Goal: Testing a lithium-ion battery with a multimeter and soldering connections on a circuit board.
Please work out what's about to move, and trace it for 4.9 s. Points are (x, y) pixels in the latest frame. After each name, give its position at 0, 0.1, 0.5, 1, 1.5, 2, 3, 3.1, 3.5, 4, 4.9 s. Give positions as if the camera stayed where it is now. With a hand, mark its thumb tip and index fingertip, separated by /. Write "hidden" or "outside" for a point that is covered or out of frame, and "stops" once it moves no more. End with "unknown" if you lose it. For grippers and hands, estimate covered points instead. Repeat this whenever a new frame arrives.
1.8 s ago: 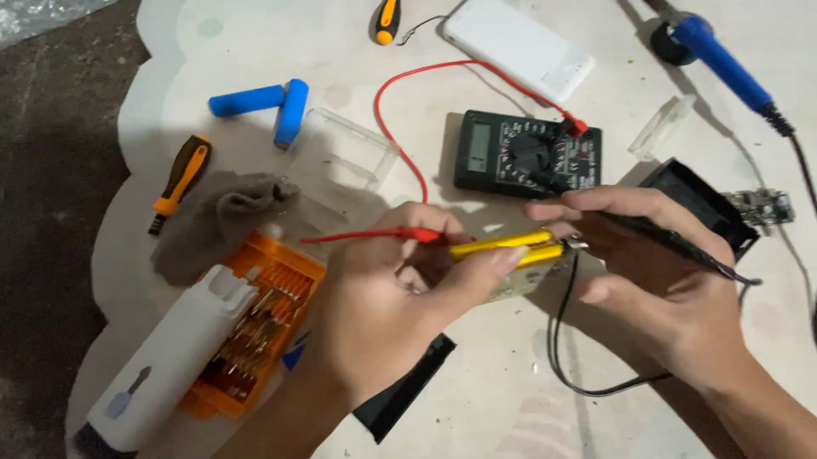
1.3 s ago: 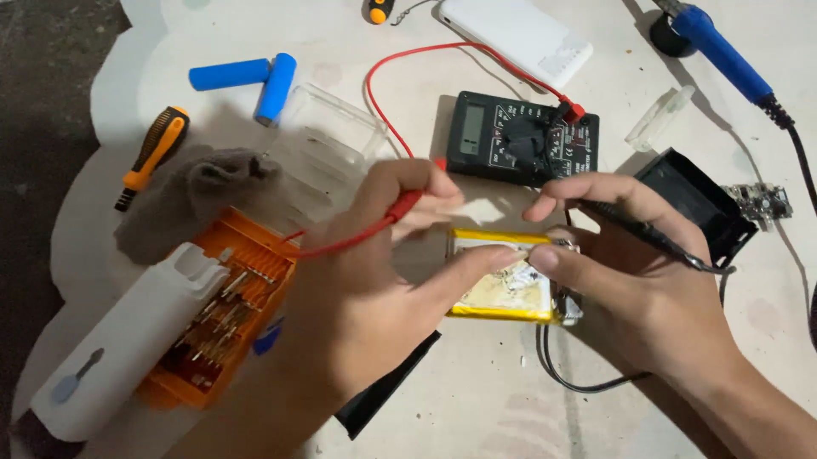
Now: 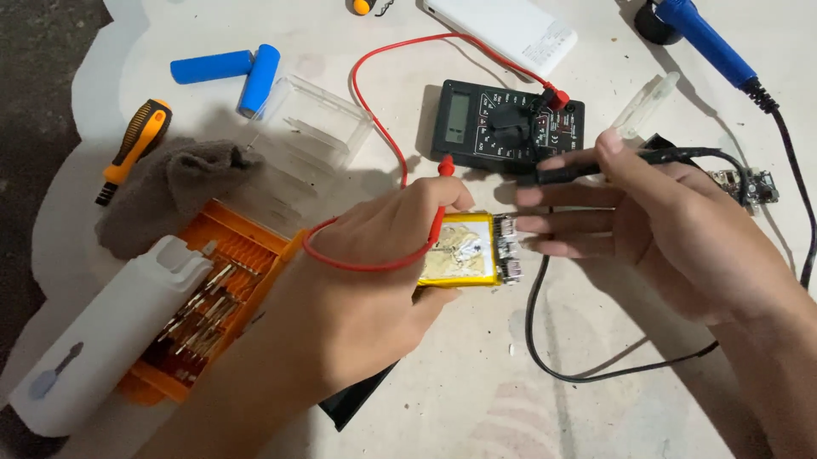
red multimeter probe: (440, 204) (438, 207) (432, 201) (432, 199) (444, 195) (456, 208) (448, 198) (449, 196) (451, 199) (453, 203) (455, 217)
black multimeter probe: (594, 166) (587, 173) (572, 185) (575, 182) (570, 182) (578, 199) (587, 220) (590, 220) (590, 221) (586, 223) (582, 221)
left hand: (442, 288)/(459, 210) (442, 291)/(452, 216) (439, 307)/(447, 218) (437, 320)/(445, 216) (464, 220)/(475, 193) (463, 205)/(473, 222) (463, 198)/(468, 223) (461, 199)/(470, 218) (463, 201)/(472, 219) (468, 200)/(471, 215) (471, 217)/(466, 233)
right hand: (606, 133)/(542, 171) (601, 139)/(544, 180) (581, 154)/(526, 191) (587, 148)/(527, 188) (583, 155)/(519, 189) (547, 220)/(523, 220) (590, 218)/(536, 191) (593, 212)/(536, 188) (592, 212)/(542, 210) (587, 217)/(538, 199) (584, 217)/(541, 192)

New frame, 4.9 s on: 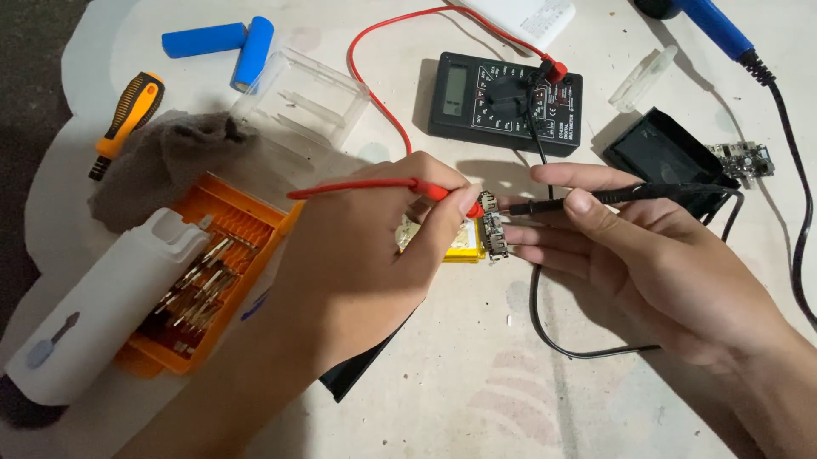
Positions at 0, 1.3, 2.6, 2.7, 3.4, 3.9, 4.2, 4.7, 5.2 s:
left hand: (461, 195)/(457, 212) (460, 200)/(456, 213) (458, 200)/(453, 212) (460, 202)/(450, 213) (479, 216)/(458, 211) (475, 217)/(465, 217) stops
right hand: (576, 197)/(534, 174) (574, 200)/(528, 179) (572, 201)/(536, 182) stops

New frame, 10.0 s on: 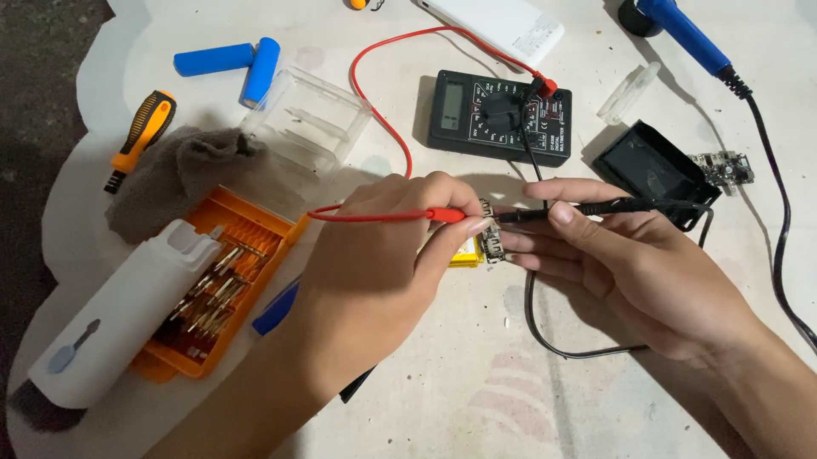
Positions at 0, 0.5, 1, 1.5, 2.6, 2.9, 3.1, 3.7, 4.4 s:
right hand: (561, 211)/(518, 207) (571, 194)/(520, 203) (569, 197)/(525, 212) (567, 195)/(516, 216) (564, 201)/(518, 228) (559, 209)/(514, 223) (557, 214)/(508, 221) (553, 207)/(508, 219) (551, 211)/(507, 226)

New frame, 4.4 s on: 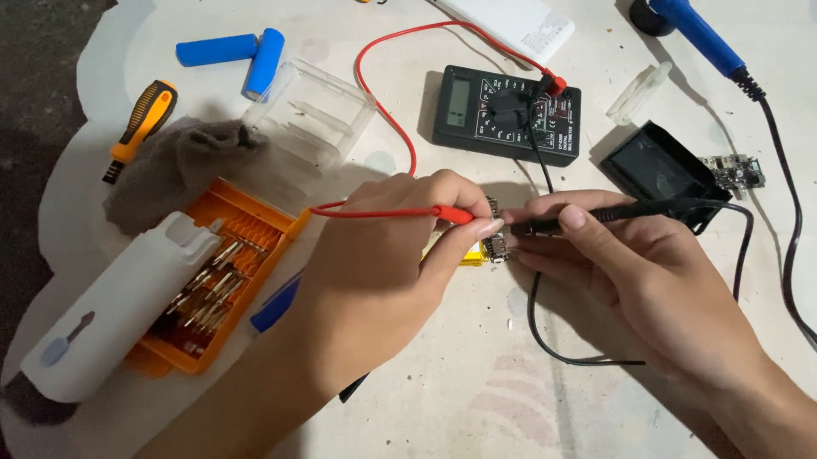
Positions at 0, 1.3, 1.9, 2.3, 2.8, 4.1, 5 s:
yellow-edged lithium battery with circuit board: (476, 252) (481, 251) (481, 251) (481, 254) (434, 229) stops
red multimeter probe: (460, 217) (465, 219) (464, 218) (464, 223) (487, 239) (490, 207) (344, 223)
black multimeter probe: (578, 219) (579, 213) (579, 213) (578, 216) (608, 299) (598, 289) (542, 215)
left hand: (485, 220)/(476, 223) (487, 224)/(474, 223) (486, 225)/(475, 223) (489, 229)/(476, 227) (519, 242)/(505, 231) outside/(196, 368) (343, 202)/(381, 225)
right hand: (563, 212)/(516, 227) (567, 206)/(523, 219) (565, 207)/(521, 217) (563, 213)/(517, 219) (533, 296)/(511, 267) (530, 287)/(499, 240) (515, 212)/(497, 202)

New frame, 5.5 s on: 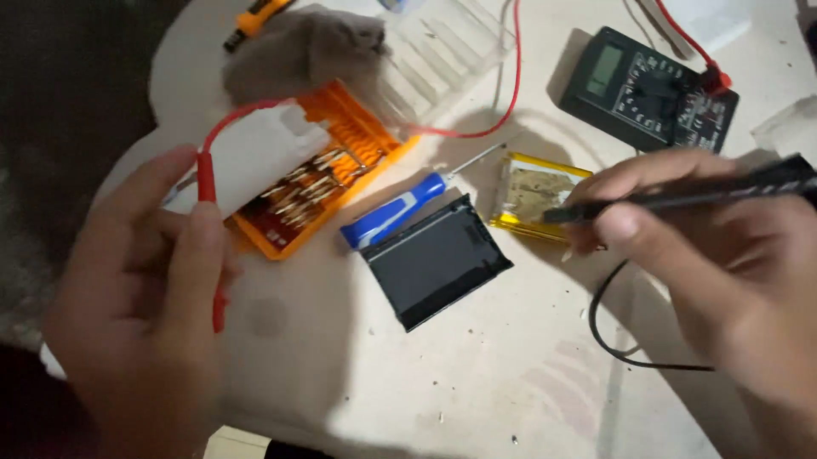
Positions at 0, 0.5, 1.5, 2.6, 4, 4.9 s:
red multimeter probe: (211, 236) (464, 292) (550, 241) (542, 242) (586, 176) (386, 218)
black multimeter probe: (664, 199) (572, 296) (617, 240) (610, 240) (750, 154) (671, 223)
orange screwdriver bit case with clear lid: (313, 176) (313, 176) (308, 168) hidden (268, 137) (268, 137)
white cleaning brush tool: (249, 156) (249, 156) (246, 179) hidden (250, 93) (250, 93)
grey cloth: (304, 54) (304, 54) (304, 54) hidden (328, 33) (328, 33)
black plastic casing cover: (435, 261) (435, 261) (435, 261) (435, 261) hidden (426, 193)
blue-handled screwdriver: (411, 204) (411, 204) (411, 204) (411, 204) (411, 204) (385, 144)
left hand: (207, 212)/(194, 158) (432, 319)/(436, 282) (309, 233)/(236, 136) unknown
right hand: (605, 213)/(593, 196) (538, 321)/(495, 309) (607, 248)/(560, 239) (605, 252)/(555, 234) (768, 161)/(724, 124) (562, 254)/(608, 209)

